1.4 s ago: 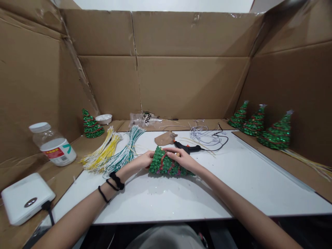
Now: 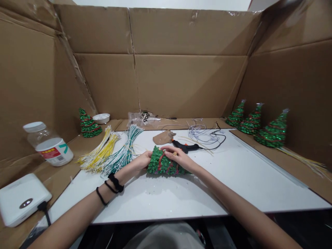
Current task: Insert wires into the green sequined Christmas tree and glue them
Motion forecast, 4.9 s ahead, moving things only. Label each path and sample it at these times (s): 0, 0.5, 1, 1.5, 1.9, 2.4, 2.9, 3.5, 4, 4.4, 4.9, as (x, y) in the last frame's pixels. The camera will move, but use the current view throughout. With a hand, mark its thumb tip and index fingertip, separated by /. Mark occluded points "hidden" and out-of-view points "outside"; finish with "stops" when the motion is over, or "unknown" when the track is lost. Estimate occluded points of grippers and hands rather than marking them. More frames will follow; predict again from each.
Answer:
left hand: (164, 162)/(161, 165) (163, 162)/(163, 164) (166, 164)/(167, 164) (166, 165)/(168, 163) (165, 165)/(162, 168) (164, 166)/(159, 168) (166, 165)/(167, 167) (167, 167)/(165, 167) (163, 166)/(165, 166) stops
right hand: (164, 153)/(159, 151) (165, 153)/(160, 150) (165, 155)/(159, 151) (165, 159)/(160, 153) (165, 159)/(159, 153) (164, 161)/(157, 150) (164, 163)/(157, 151) (164, 163)/(157, 152) (165, 162)/(157, 153) (164, 163)/(157, 153) (162, 163)/(157, 154)

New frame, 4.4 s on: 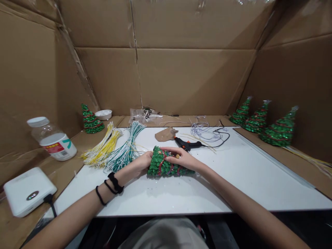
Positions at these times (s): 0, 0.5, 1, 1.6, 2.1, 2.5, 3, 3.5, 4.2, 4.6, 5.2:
green sequined Christmas tree: (164, 165) (164, 165) (165, 165) (164, 165) (163, 164) (162, 165) (163, 165) (162, 165) (166, 163) (169, 159) (164, 158)
wooden-handled awl: (177, 156) (176, 155) (176, 156) (176, 155) (175, 158) (176, 156) (176, 156) (177, 158) (202, 149) (197, 151) (193, 150)
left hand: (166, 160)/(169, 161) (166, 158)/(168, 161) (166, 160)/(167, 162) (166, 160)/(168, 160) (166, 162)/(161, 165) (165, 162)/(159, 166) (166, 162)/(166, 164) (165, 162)/(161, 165) (159, 164)/(158, 163) unknown
right hand: (166, 159)/(159, 149) (165, 159)/(159, 150) (166, 157)/(159, 150) (165, 159)/(159, 150) (165, 158)/(158, 149) (165, 159)/(159, 151) (164, 158)/(159, 152) (167, 154)/(160, 150) (183, 142)/(191, 152) (179, 145)/(189, 155) (175, 143)/(179, 163)

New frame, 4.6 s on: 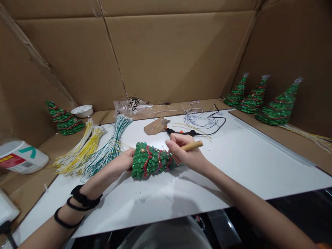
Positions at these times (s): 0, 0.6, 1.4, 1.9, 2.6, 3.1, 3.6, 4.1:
green sequined Christmas tree: (154, 161) (150, 159) (149, 161) (147, 162) (148, 158) stops
wooden-handled awl: (189, 147) (183, 146) (187, 152) (164, 155) (163, 150) (163, 149) (190, 138) (184, 139)
right hand: (165, 142)/(179, 152) (161, 140)/(167, 163) (164, 145)/(175, 162) (151, 159)/(158, 151) (151, 153)/(160, 148) (150, 151)/(156, 149) (170, 136)/(173, 149) (162, 136)/(170, 151)

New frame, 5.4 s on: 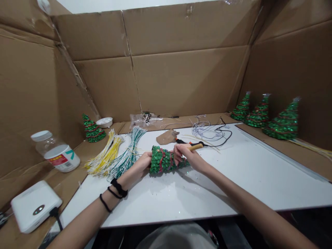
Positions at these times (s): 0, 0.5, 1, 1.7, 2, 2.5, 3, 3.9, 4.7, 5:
green sequined Christmas tree: (165, 160) (163, 161) (164, 163) (162, 163) (162, 163) (160, 162) (165, 160) (174, 155) stops
wooden-handled awl: (193, 147) (181, 143) (185, 146) (185, 149) (185, 150) (184, 150) (186, 144) (198, 132) (197, 137) (199, 131)
left hand: (165, 159)/(161, 163) (151, 157)/(149, 158) (152, 150)/(151, 159) (161, 156)/(153, 165) (161, 157)/(152, 167) (161, 156)/(152, 166) (161, 149)/(154, 161) (144, 137)/(138, 146) (171, 165)/(173, 169) (181, 183)/(185, 183)
right hand: (176, 145)/(182, 157) (169, 147)/(176, 155) (170, 150)/(178, 158) (170, 150)/(178, 160) (169, 151)/(178, 161) (168, 151)/(175, 161) (172, 145)/(180, 155) (190, 126)/(188, 135) (195, 140)/(195, 141) (194, 129)/(194, 132)

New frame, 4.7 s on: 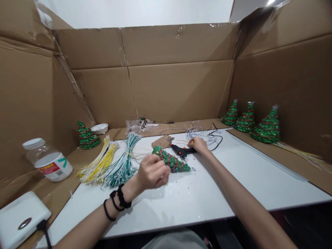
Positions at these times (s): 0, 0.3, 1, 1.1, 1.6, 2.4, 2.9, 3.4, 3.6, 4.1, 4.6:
wooden-handled awl: (191, 142) (192, 137) (187, 150) (184, 152) (179, 150) (174, 163) (173, 167) (172, 166) (176, 160) (197, 139) (191, 145)
yellow and white wire pair: hidden (176, 129) (153, 197) (155, 198) (154, 202) (157, 191) (159, 190) (158, 189) (165, 158) (171, 137) (166, 138)
left hand: (165, 171)/(167, 175) (175, 188)/(179, 188) (163, 154)/(162, 168) (168, 158)/(164, 172) (172, 163)/(167, 176) (166, 156)/(167, 162) (168, 157)/(167, 162) (168, 157)/(167, 162) (167, 154)/(167, 161) (151, 145)/(152, 150) (142, 137)/(143, 142)
right hand: (190, 146)/(189, 146) (188, 135)/(188, 137) (172, 141)/(166, 141) (167, 148)/(162, 151) (163, 156)/(165, 158) (163, 153)/(170, 158) (164, 155)/(169, 161) (163, 154)/(168, 159) (168, 147)/(173, 153) (193, 126)/(196, 135) (189, 132)/(193, 138)

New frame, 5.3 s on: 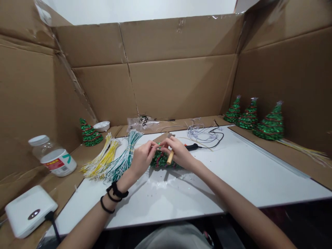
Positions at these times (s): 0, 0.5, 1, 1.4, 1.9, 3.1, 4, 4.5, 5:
green sequined Christmas tree: (163, 159) (165, 159) (160, 153) (163, 153) (161, 150) (163, 151) (164, 155) stops
wooden-handled awl: (170, 157) (188, 132) (185, 137) (179, 141) (179, 140) (174, 148) (175, 149) (173, 152) (174, 152)
yellow and white wire pair: (160, 145) (178, 125) (172, 127) (168, 130) (170, 130) (168, 128) (165, 129) hidden hidden
left hand: (157, 146)/(157, 149) (155, 147)/(153, 152) (149, 143)/(147, 147) (151, 141)/(152, 146) (147, 139)/(148, 147) (156, 136)/(150, 146) (159, 142)/(158, 151) (160, 147)/(157, 154) (160, 147)/(156, 156)
right hand: (161, 148)/(160, 148) (183, 128)/(183, 132) (182, 130)/(180, 132) (176, 134)/(175, 136) (178, 135)/(176, 138) (173, 149)/(171, 151) (180, 151)/(180, 152) (180, 153)/(179, 154) (179, 155)/(177, 153)

